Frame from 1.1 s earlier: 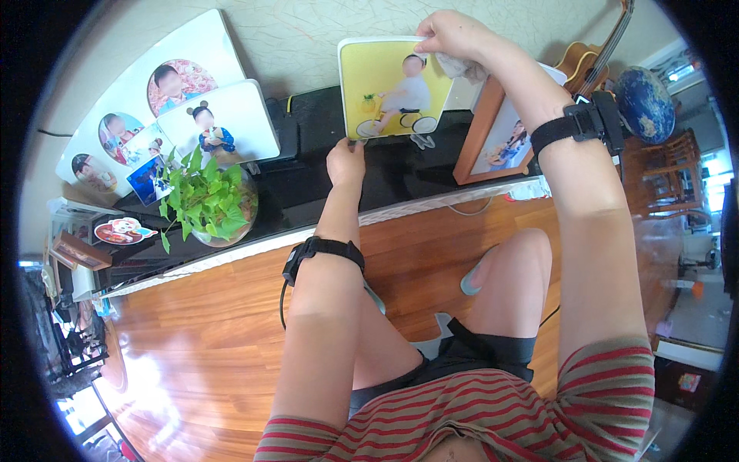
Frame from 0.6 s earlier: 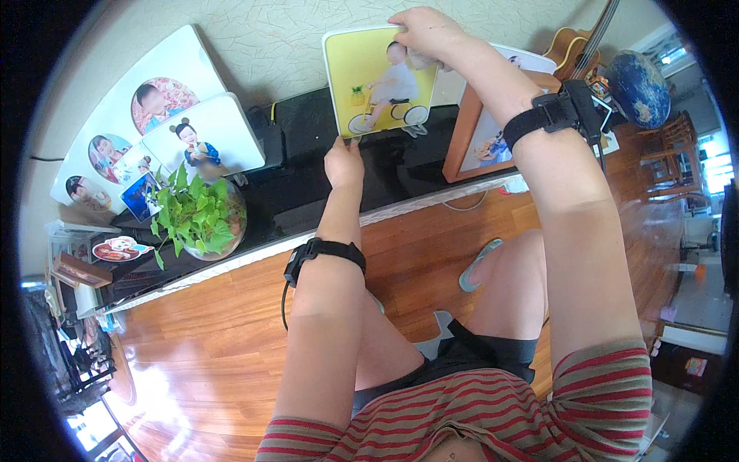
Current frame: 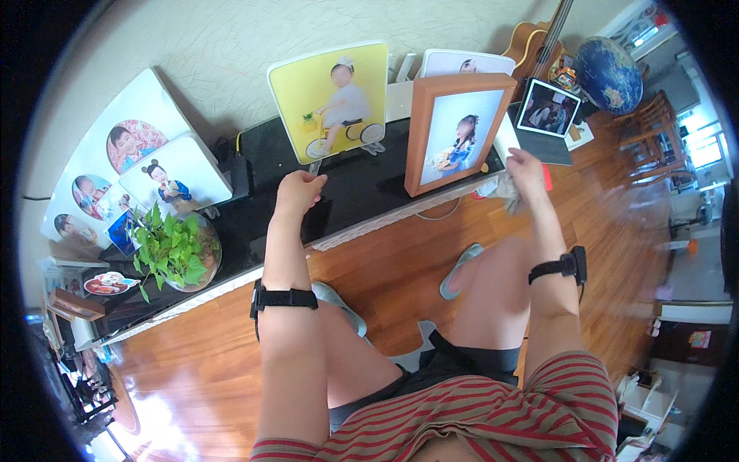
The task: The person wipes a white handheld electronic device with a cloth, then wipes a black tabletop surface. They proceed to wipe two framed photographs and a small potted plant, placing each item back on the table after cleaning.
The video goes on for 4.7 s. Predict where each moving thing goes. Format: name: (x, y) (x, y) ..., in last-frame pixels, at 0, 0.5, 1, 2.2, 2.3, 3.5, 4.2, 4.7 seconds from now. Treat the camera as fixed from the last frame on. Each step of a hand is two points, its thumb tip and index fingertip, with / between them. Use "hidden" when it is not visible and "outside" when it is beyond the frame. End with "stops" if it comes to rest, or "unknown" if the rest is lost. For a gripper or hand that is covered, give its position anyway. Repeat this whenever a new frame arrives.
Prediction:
wooden framed photo of girl: (458, 133) (442, 133) (413, 121) (421, 115) stops
gray cleaning cloth: (507, 192) (465, 192) (446, 189) (450, 188) (449, 188) (458, 192) (458, 222) (437, 253)
left hand: (324, 179)/(316, 184) (403, 175)/(386, 153) (374, 160)/(361, 145) (291, 177)/(316, 163) (293, 175)/(315, 162) (300, 162)/(308, 158) (242, 214)/(250, 210) (181, 268)/(192, 257)
right hand: (508, 160)/(509, 150) (466, 164)/(472, 155) (444, 158)/(452, 145) (454, 164)/(460, 149) (455, 164)/(460, 149) (463, 174)/(468, 157) (458, 195)/(459, 187) (433, 232)/(432, 223)

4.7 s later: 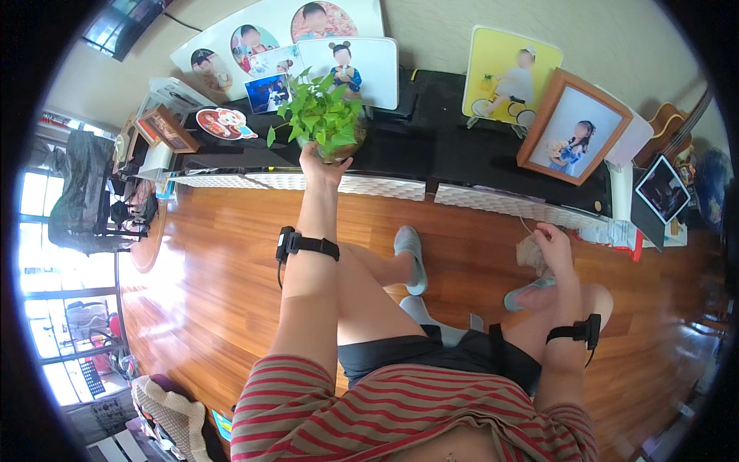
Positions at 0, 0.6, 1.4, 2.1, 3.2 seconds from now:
green plant in glass bowl: (327, 120) (333, 121) (473, 142) (498, 143) (498, 151)
gray cleaning cloth: (530, 253) (529, 264) (529, 268) (529, 269) (489, 307)
left hand: (314, 139)/(325, 139) (316, 138)/(318, 142) (447, 159)/(430, 150) (477, 158)/(451, 151) (299, 183)/(305, 167)
right hand: (536, 232)/(538, 226) (537, 245)/(540, 239) (536, 251)/(539, 243) (539, 252)/(542, 245) (477, 290)/(474, 281)

